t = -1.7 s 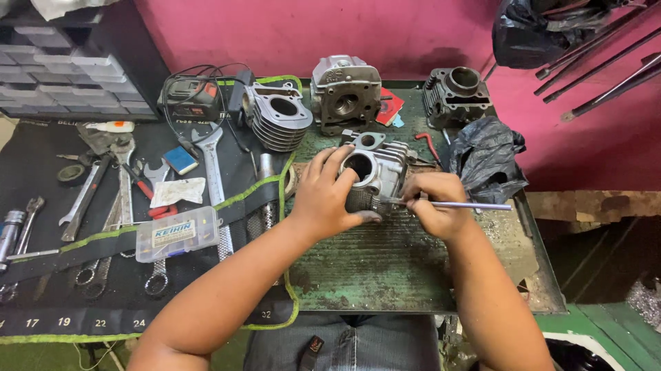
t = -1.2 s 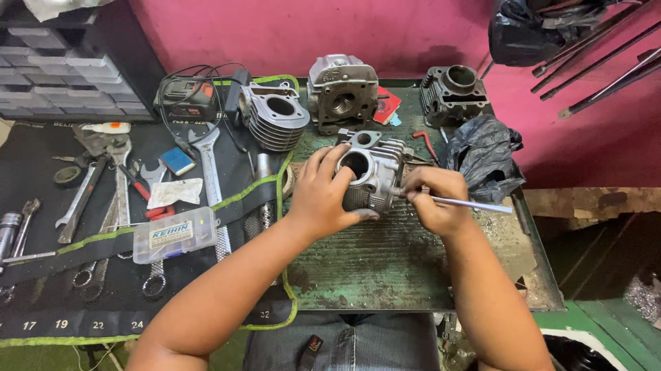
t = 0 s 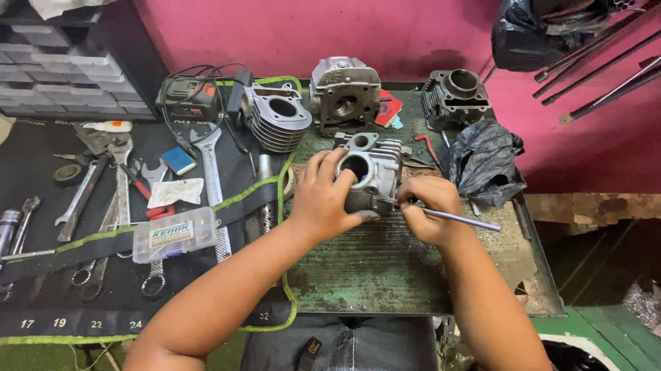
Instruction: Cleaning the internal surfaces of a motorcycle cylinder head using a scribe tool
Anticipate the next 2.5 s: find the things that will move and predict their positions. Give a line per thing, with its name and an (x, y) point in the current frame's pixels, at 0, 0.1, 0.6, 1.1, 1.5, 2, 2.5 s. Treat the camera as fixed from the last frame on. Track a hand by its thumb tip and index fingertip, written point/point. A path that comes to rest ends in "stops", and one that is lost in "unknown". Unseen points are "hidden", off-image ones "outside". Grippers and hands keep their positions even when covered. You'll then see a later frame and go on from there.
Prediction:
left hand: (369, 216)/(348, 181) (368, 216)/(348, 181) (365, 215)/(372, 161) stops
right hand: (400, 199)/(400, 207) (401, 200)/(400, 206) (398, 191)/(393, 193) (402, 196)/(401, 205) (399, 194)/(397, 204) (407, 188)/(400, 193) (406, 199)/(403, 207)

